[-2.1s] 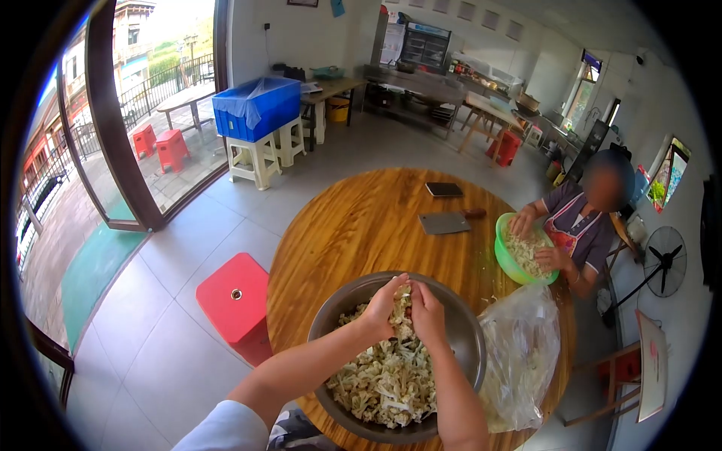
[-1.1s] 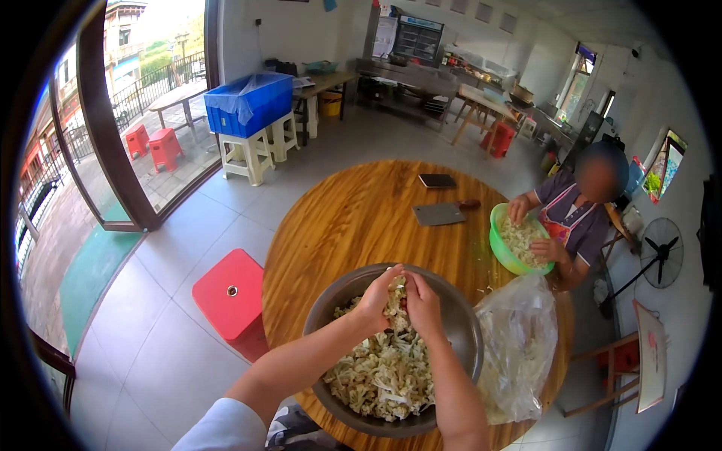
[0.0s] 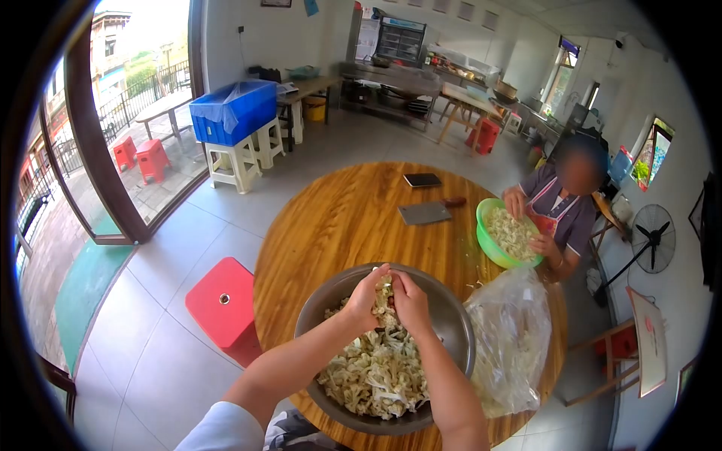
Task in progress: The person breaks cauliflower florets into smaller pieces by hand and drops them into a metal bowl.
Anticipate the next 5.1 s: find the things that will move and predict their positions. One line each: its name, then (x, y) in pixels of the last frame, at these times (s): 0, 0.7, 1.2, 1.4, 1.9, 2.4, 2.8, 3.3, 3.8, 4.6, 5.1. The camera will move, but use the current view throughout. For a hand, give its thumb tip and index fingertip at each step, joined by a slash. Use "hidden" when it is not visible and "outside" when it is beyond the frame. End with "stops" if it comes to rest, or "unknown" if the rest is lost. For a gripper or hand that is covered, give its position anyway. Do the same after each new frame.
left hand: (384, 266)/(392, 275) (387, 265)/(396, 275) (393, 286)/(395, 277) (385, 273)/(393, 275) (385, 268)/(390, 272) (387, 267)/(391, 277) (390, 266)/(400, 280) (396, 270)/(406, 281) (379, 261)/(391, 271) (375, 262)/(384, 268) (380, 265)/(387, 262)
right hand: (395, 277)/(389, 274) (394, 278)/(388, 275) (396, 278)/(392, 273) (394, 278)/(390, 272) (394, 279)/(389, 275) (394, 277)/(388, 273) (404, 272)/(397, 276) (436, 263)/(429, 264) (435, 264)/(415, 272) (423, 269)/(414, 271) (385, 284)/(390, 272)

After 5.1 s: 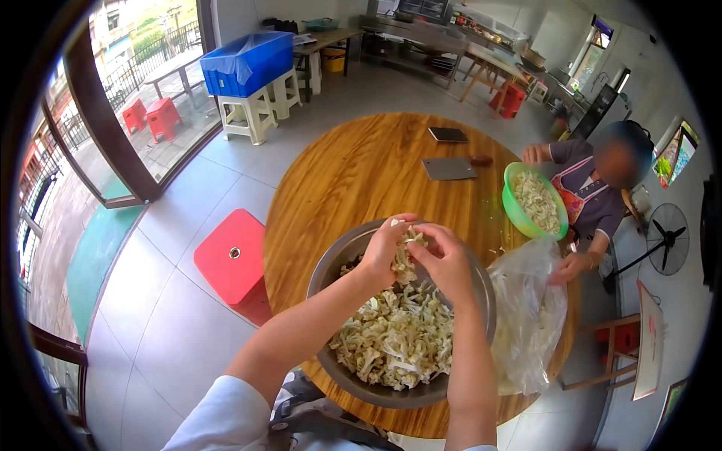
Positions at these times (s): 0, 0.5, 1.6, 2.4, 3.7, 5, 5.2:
white cauliflower floret: hidden hidden (449, 256) (431, 226) (466, 252) (440, 225) (436, 219)
left hand: (406, 221)/(413, 218) (404, 222)/(413, 226) (407, 217)/(421, 224) (421, 223)/(434, 238) (404, 210)/(428, 227) (425, 226)/(429, 228) (428, 228)/(429, 231)
right hand: (411, 244)/(416, 230) (426, 244)/(427, 237) (451, 231)/(440, 237) (446, 226)/(440, 223) (479, 226)/(466, 233) (457, 226)/(460, 218) (449, 229)/(452, 225)

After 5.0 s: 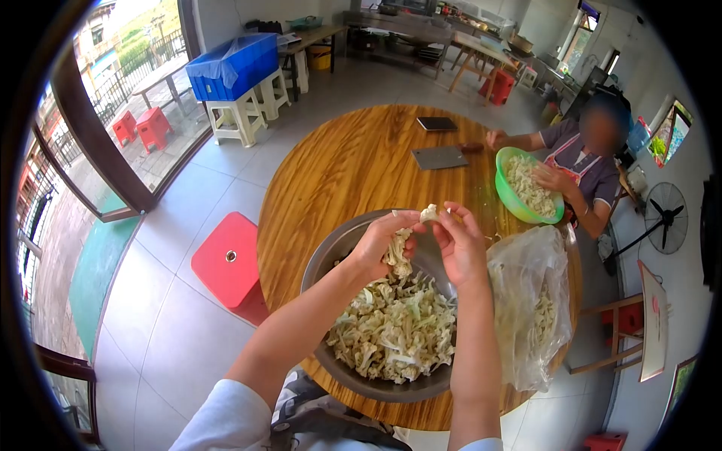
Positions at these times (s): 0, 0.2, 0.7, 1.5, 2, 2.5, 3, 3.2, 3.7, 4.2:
left hand: (413, 215)/(418, 217) (417, 217)/(419, 220) (412, 213)/(411, 215) (423, 227)/(422, 230) (420, 227)/(422, 231) (426, 231)/(423, 234) (427, 239)/(420, 239) (428, 237)/(423, 240) (420, 228)/(418, 230) (423, 223)/(426, 224)
right hand: (446, 213)/(449, 205) (439, 216)/(441, 213) (439, 211)/(435, 202) (431, 217)/(428, 214) (430, 217)/(427, 215) (427, 220)/(427, 214) (425, 226)/(425, 222) (428, 225)/(428, 222) (430, 214)/(423, 214) (448, 212)/(438, 209)

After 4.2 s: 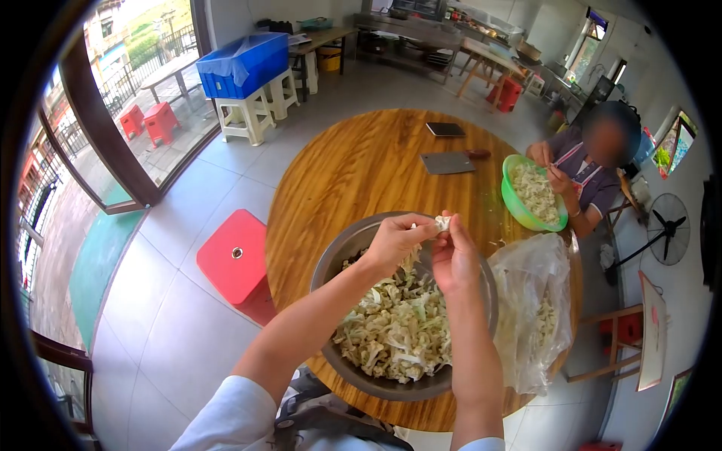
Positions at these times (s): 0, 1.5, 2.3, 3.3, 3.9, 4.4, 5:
handful of cauliflower florets: (408, 257) (392, 228) (399, 241) (409, 253) stops
left hand: (433, 226)/(436, 227) (380, 191)/(402, 197) (405, 212)/(418, 214) (424, 223)/(436, 229) (418, 222)/(426, 234) stops
right hand: (457, 216)/(447, 213) (403, 249)/(399, 236) (445, 221)/(437, 237) (431, 227)/(421, 231) (424, 228)/(418, 233) stops

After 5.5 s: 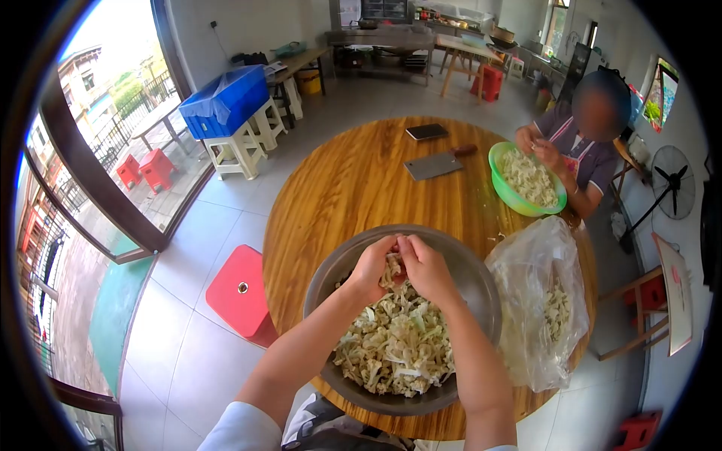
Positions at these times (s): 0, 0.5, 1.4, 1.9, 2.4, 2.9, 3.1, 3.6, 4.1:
handful of cauliflower florets: (393, 271) (391, 270) (391, 270) (387, 262) (387, 265) (388, 267) (383, 261) (380, 251) (388, 260)
slender cauliflower floret: hidden hidden hidden (442, 238) (392, 251) (418, 232) (440, 248) (395, 252) (416, 235)
left hand: (395, 235)/(405, 246) (395, 234)/(406, 242) (395, 234)/(404, 248) (382, 228)/(402, 236) (382, 227)/(399, 236) (399, 231)/(409, 243) (381, 228)/(396, 235) (372, 225)/(384, 231) (390, 230)/(398, 241)
right hand: (401, 240)/(399, 247) (401, 240)/(398, 247) (402, 244)/(402, 247) (445, 216)/(435, 229) (393, 254)/(395, 245) (429, 225)/(422, 219) (442, 231)/(426, 237) (391, 257)/(394, 249) (424, 229)/(422, 218)

